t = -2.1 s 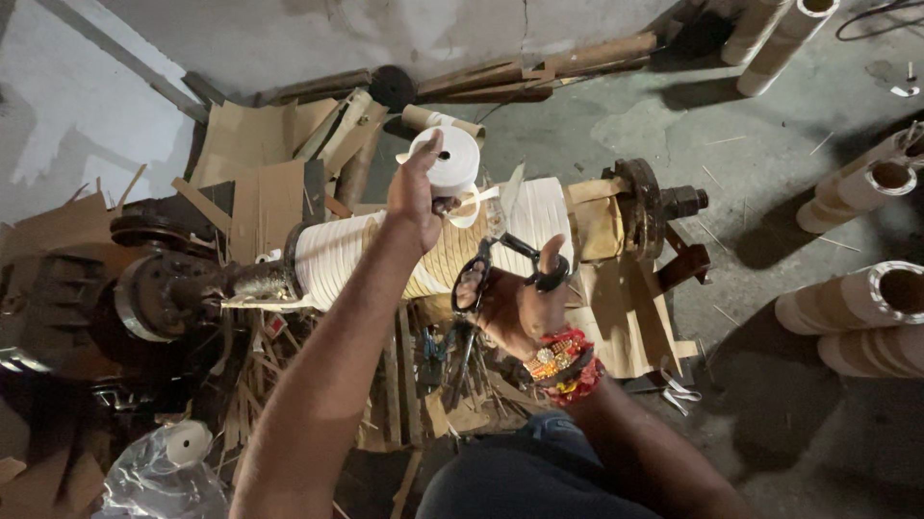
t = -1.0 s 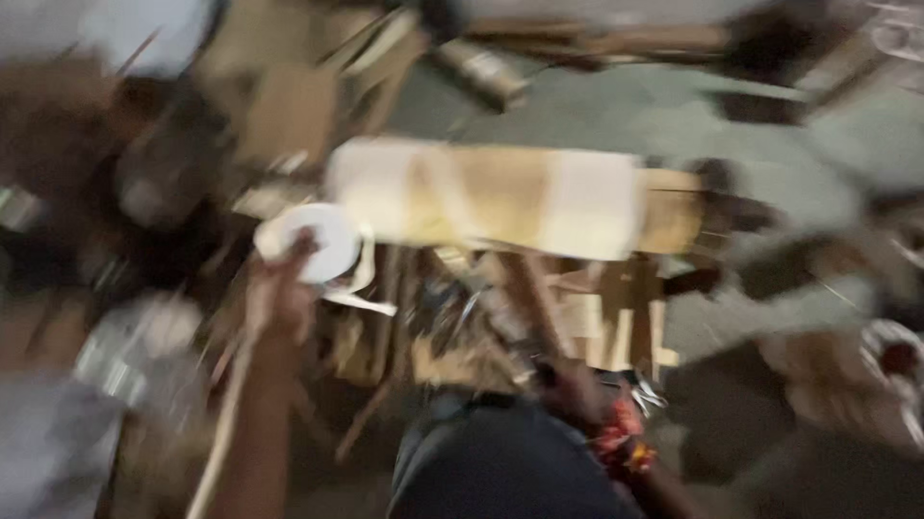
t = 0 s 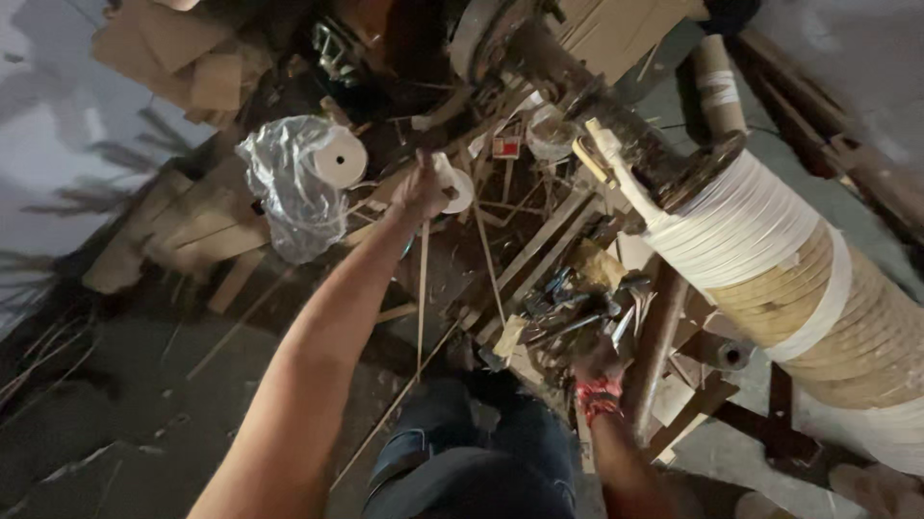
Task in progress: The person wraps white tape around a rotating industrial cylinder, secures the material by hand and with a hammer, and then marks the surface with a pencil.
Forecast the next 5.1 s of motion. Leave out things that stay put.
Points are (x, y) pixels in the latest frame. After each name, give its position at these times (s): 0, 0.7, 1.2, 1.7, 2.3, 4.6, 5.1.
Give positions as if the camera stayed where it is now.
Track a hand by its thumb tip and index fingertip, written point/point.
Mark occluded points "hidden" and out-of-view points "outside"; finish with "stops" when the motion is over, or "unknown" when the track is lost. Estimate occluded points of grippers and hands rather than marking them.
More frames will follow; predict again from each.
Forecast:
white tape roll: (452, 189) (444, 210) stops
black-handled scissors: (589, 346) (580, 382) stops
left hand: (455, 191)/(421, 147) (400, 368)/(385, 352) (407, 346)/(392, 334) (453, 340)/(437, 328) (486, 370)/(472, 356) (438, 367)/(435, 350) (362, 248)/(280, 210)
right hand: (579, 329)/(591, 330) (533, 146)/(556, 128) (546, 140)/(568, 133) (692, 369)/(679, 370) outside unknown

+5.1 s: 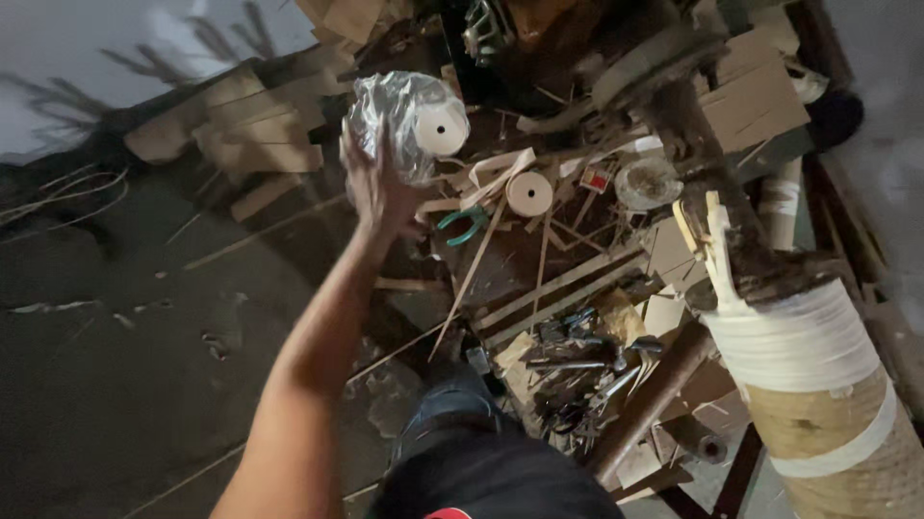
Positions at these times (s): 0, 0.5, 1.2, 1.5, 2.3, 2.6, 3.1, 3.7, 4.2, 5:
orange pencil with blue ends: hidden hidden hidden hidden (545, 258) (558, 467) (609, 425) (639, 415) (643, 418) (655, 426)
clear plastic bag of tape rolls: (407, 123) (394, 169) (415, 116) (415, 116) (415, 116) (415, 116) (415, 116) hidden hidden hidden
left hand: (441, 189)/(384, 119) (457, 160)/(424, 116) (530, 167)/(534, 165) (530, 146)/(525, 142) (527, 190)/(540, 209) (572, 487)/(563, 492) (659, 426)/(651, 421) (673, 407)/(671, 393) (682, 402)/(675, 388) (693, 396)/(688, 393)

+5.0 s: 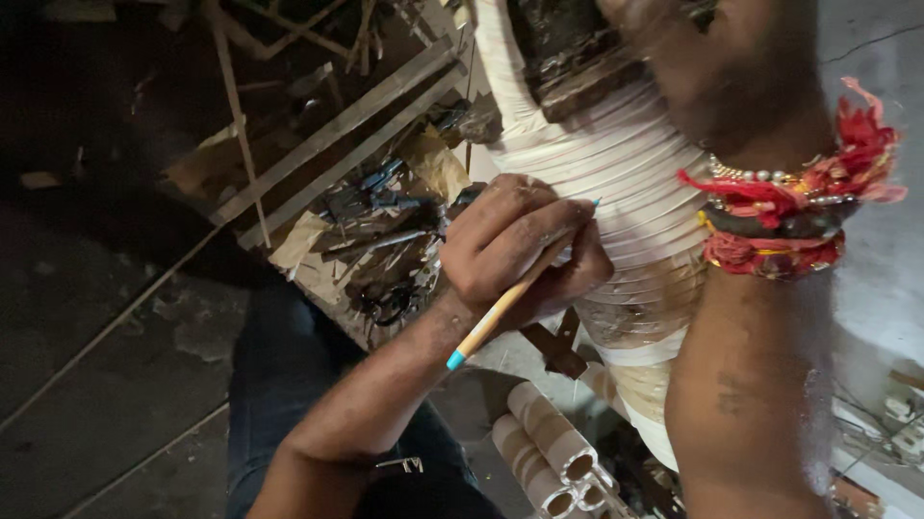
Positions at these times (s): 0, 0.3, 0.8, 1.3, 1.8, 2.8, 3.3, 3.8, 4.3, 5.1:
orange pencil with blue ends: (521, 287) (540, 284) (561, 279) (550, 286) (562, 276) (561, 274) (561, 276) (568, 273) (557, 275) (564, 270)
left hand: (582, 211)/(579, 203) (594, 206)/(597, 197) (613, 206)/(616, 197) (597, 215)/(602, 208) (617, 200)/(615, 189) (614, 197)/(602, 182) (611, 192)/(601, 184) (615, 192)/(616, 178) (619, 192)/(605, 179) (617, 186)/(608, 173)
right hand: (648, 33)/(649, 10) (646, 33)/(646, 17) (650, 21)/(657, 4) (653, 13)/outside (660, 6)/outside outside (637, 4)/outside outside outside outside

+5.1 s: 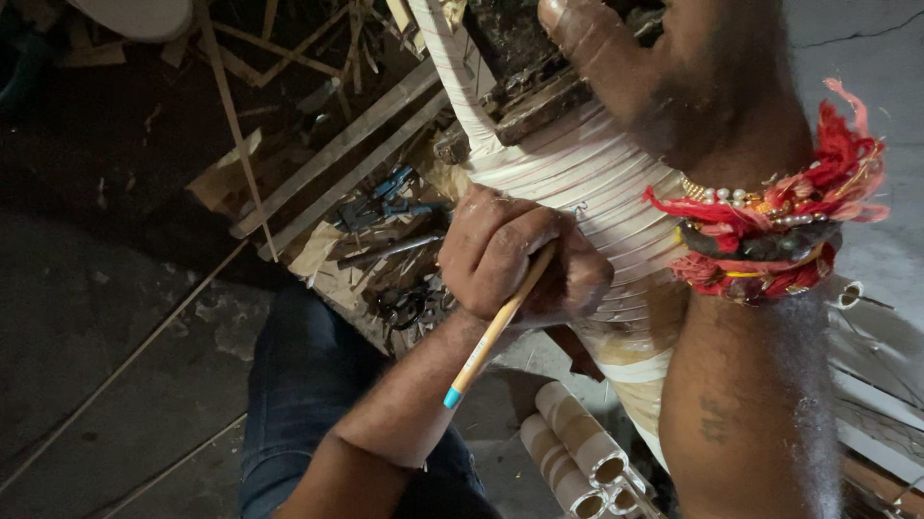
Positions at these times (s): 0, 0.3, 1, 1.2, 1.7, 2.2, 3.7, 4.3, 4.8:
left hand: (568, 222)/(552, 211) (564, 220)/(545, 212) (560, 215)/(556, 212) (567, 216)/(550, 216) (582, 220)/(563, 215) (579, 219)/(560, 214) (580, 217)/(561, 212) stops
right hand: (584, 33)/(593, 25) (594, 39)/(603, 27) (593, 34)/(605, 22) (597, 38)/(608, 26) (594, 32)/(606, 25) (598, 32)/(613, 25) (598, 37)/(616, 33) stops

